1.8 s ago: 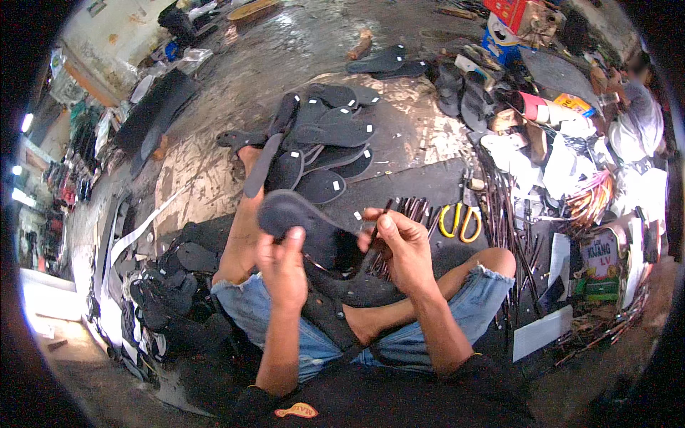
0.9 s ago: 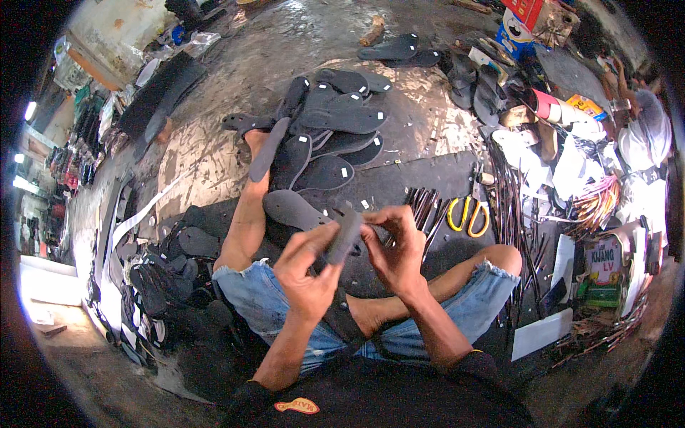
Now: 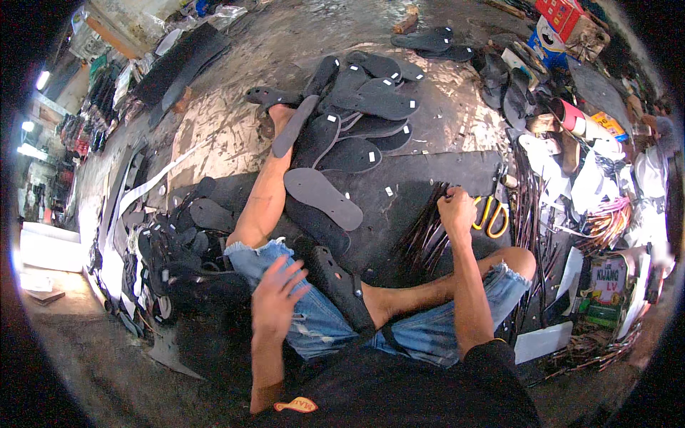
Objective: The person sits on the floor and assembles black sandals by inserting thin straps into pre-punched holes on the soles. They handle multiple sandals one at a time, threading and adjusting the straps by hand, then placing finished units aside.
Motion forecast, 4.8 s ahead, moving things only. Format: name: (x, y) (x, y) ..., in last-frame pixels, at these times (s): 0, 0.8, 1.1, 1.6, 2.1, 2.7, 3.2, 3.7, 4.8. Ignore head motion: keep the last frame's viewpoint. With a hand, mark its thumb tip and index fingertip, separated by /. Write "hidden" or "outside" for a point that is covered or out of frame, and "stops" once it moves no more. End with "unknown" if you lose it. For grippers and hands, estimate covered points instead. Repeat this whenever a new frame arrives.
black sandal sole with white sticker: (323, 198) (349, 214) (351, 195) (351, 195) (351, 195) (361, 232) (369, 214) (358, 220) (374, 197)
thin glossy brown strap: (437, 209) (452, 211) (422, 216) (413, 232) (404, 234) (461, 227) (394, 221) (375, 229) (393, 210)
left hand: (275, 272)/(284, 258) (339, 222)/(320, 202) (411, 218)/(409, 186) (399, 222)/(399, 207) (388, 217)/(394, 214) (364, 203)/(330, 171) (376, 224)/(372, 210) (367, 226)/(365, 205) (386, 209)/(373, 190)
right hand: (440, 194)/(452, 195) (452, 198)/(458, 198) (435, 212)/(438, 206) (419, 225)/(418, 209) (391, 230)/(397, 214) (400, 212)/(408, 206) (389, 223)/(394, 214) (373, 224)/(379, 211) (393, 216)/(397, 216)

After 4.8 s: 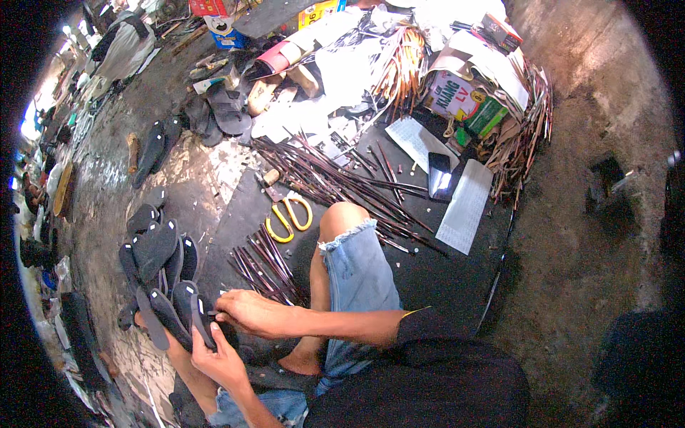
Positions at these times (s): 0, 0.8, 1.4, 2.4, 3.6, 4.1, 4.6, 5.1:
black sandal sole with white sticker: (203, 321) (208, 318) (186, 332) (181, 318) (171, 324) (169, 333) stops
thin glossy brown strap: (218, 315) (205, 309) (195, 305) (185, 283) (174, 292) (170, 300) (173, 296) (175, 304)
left hand: (211, 323)/(197, 319) (231, 342)/(171, 323) (206, 347)/(199, 333) (212, 338)/(210, 328) (198, 343)/(192, 330) (193, 353)/(188, 337) (197, 350)/(193, 339) (199, 352)/(192, 341)
right hand: (223, 318)/(226, 313) (215, 305)/(209, 301) (225, 314)/(220, 305) (214, 321)/(218, 315) (209, 327)/(213, 320) (210, 331)/(210, 322) (207, 332)/(211, 323) (209, 339)/(207, 330)

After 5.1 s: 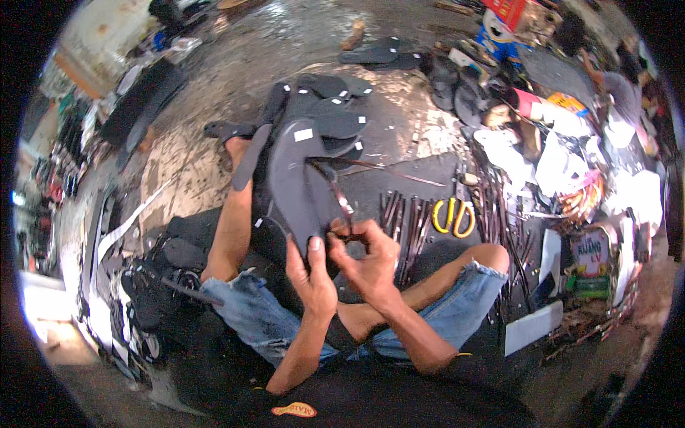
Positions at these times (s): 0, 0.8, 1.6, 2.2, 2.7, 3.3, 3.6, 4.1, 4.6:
black sandal sole with white sticker: (299, 190) (300, 199) (351, 215) (294, 221) (309, 219) (326, 228) (320, 225) (326, 232) (324, 233)
thin glossy brown strap: (338, 182) (305, 195) (360, 210) (374, 229) (342, 231) stops
left hand: (313, 239)/(306, 221) (303, 221)/(315, 204) (346, 243)/(353, 222) (276, 217)/(264, 199) (317, 233)/(305, 216) (329, 244)/(319, 232) (330, 240)/(319, 229) (326, 248)/(315, 227) (322, 248)/(314, 226)
right hand: (332, 238)/(342, 230) (361, 221)/(347, 223) (360, 249)/(347, 245) (384, 219)/(383, 208) (355, 227)/(357, 213) (354, 231)/(352, 215) (347, 232)/(349, 216) (350, 232)/(357, 212) (349, 228)/(346, 204)

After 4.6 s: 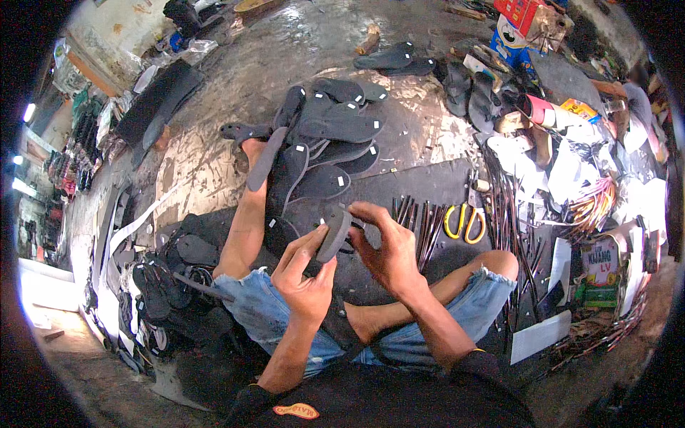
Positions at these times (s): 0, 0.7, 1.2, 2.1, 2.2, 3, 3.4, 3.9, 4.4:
black sandal sole with white sticker: (335, 235) (311, 243) (171, 310) (203, 356) (203, 356) hidden hidden hidden hidden
thin glossy brown strap: (353, 233) (324, 241) (155, 305) hidden hidden hidden hidden hidden hidden
black sandal sole with white sticker: (281, 234) (281, 234) (281, 234) (281, 234) (281, 234) (281, 234) (281, 234) (298, 254) (344, 241)
thin glossy brown strap: hidden hidden (413, 220) (425, 220) (431, 227) (398, 243) (373, 243) (435, 235) (396, 236)
left hand: (332, 250)/(324, 229) (296, 278)/(285, 271) (212, 332)/(223, 327) (217, 384)/(204, 380) (219, 387)/(206, 384) (381, 238)/(378, 222) (359, 242)/(358, 226) (280, 230)/(263, 233) (338, 228)/(330, 216)
right hand: (360, 231)/(357, 207) (367, 233)/(374, 200) (409, 200)/(418, 188) (428, 208)/(435, 205) (426, 208)/(432, 206) (406, 236)/(411, 225) (370, 246)/(370, 233) (363, 236)/(369, 227) (390, 223)/(394, 218)

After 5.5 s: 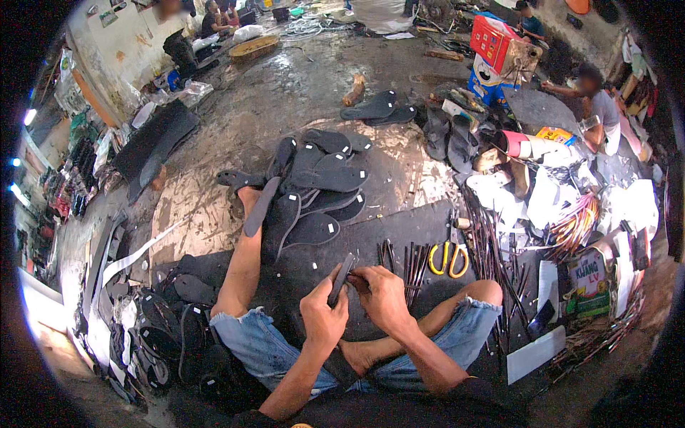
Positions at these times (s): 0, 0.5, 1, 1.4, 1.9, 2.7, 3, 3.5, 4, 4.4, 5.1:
black sandal sole with white sticker: (340, 280) (347, 280) (346, 284) (344, 292) (317, 255) (319, 243) (318, 251) (347, 260) (312, 270) (321, 267) (340, 278)
thin glossy brown strap: (354, 277) (359, 280) (359, 284) (357, 269) (354, 249) (350, 229) (348, 230) (352, 251) (364, 276) (344, 281) (361, 278)
left hand: (344, 288)/(339, 268) (348, 288)/(344, 266) (341, 296)/(337, 272) (340, 309)/(332, 272) (323, 291)/(312, 266) (334, 281)/(332, 267) (327, 277)/(331, 268) (334, 285)/(344, 272) (300, 267)/(289, 250) (329, 278)/(321, 265) (332, 283)/(321, 270)
right hand: (355, 281)/(356, 272) (359, 283)/(358, 274) (358, 288)/(356, 280) (364, 290)/(360, 282) (374, 270)/(374, 261) (346, 277)/(353, 271) (346, 281)/(351, 279) (359, 292)/(351, 284) (369, 260)/(367, 253) (350, 277)/(351, 265) (353, 272)/(361, 253)

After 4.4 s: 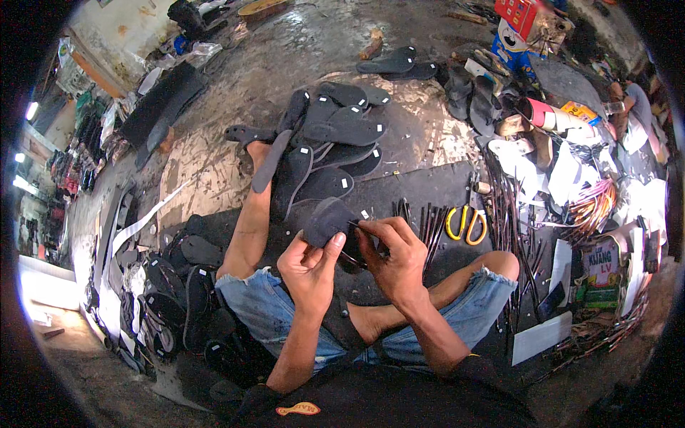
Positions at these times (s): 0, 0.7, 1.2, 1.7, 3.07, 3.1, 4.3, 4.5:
black sandal sole with white sticker: (330, 225) (352, 237) (337, 272) hidden hidden hidden hidden hidden
thin glossy brown strap: (354, 241) (373, 238) (353, 265) hidden hidden hidden hidden hidden
thin glossy brown strap: hidden hidden hidden (411, 216) (377, 243) (378, 243) (460, 241) (403, 230)
black sandal sole with white sticker: hidden hidden hidden hidden (365, 210) (365, 210) (353, 197) (368, 218)
left hand: (339, 237)/(330, 223) (342, 243)/(331, 228) (290, 300)/(300, 302) (246, 224)/(243, 212) (365, 245)/(360, 231) (366, 245)/(361, 230) (353, 199)/(346, 186) (361, 218)/(358, 201)
right hand: (362, 236)/(363, 224) (365, 231)/(374, 210) (376, 239)/(373, 209) (412, 219)/(420, 207) (385, 247)/(382, 232) (384, 246)/(381, 230) (397, 219)/(403, 214) (396, 218)/(400, 210)

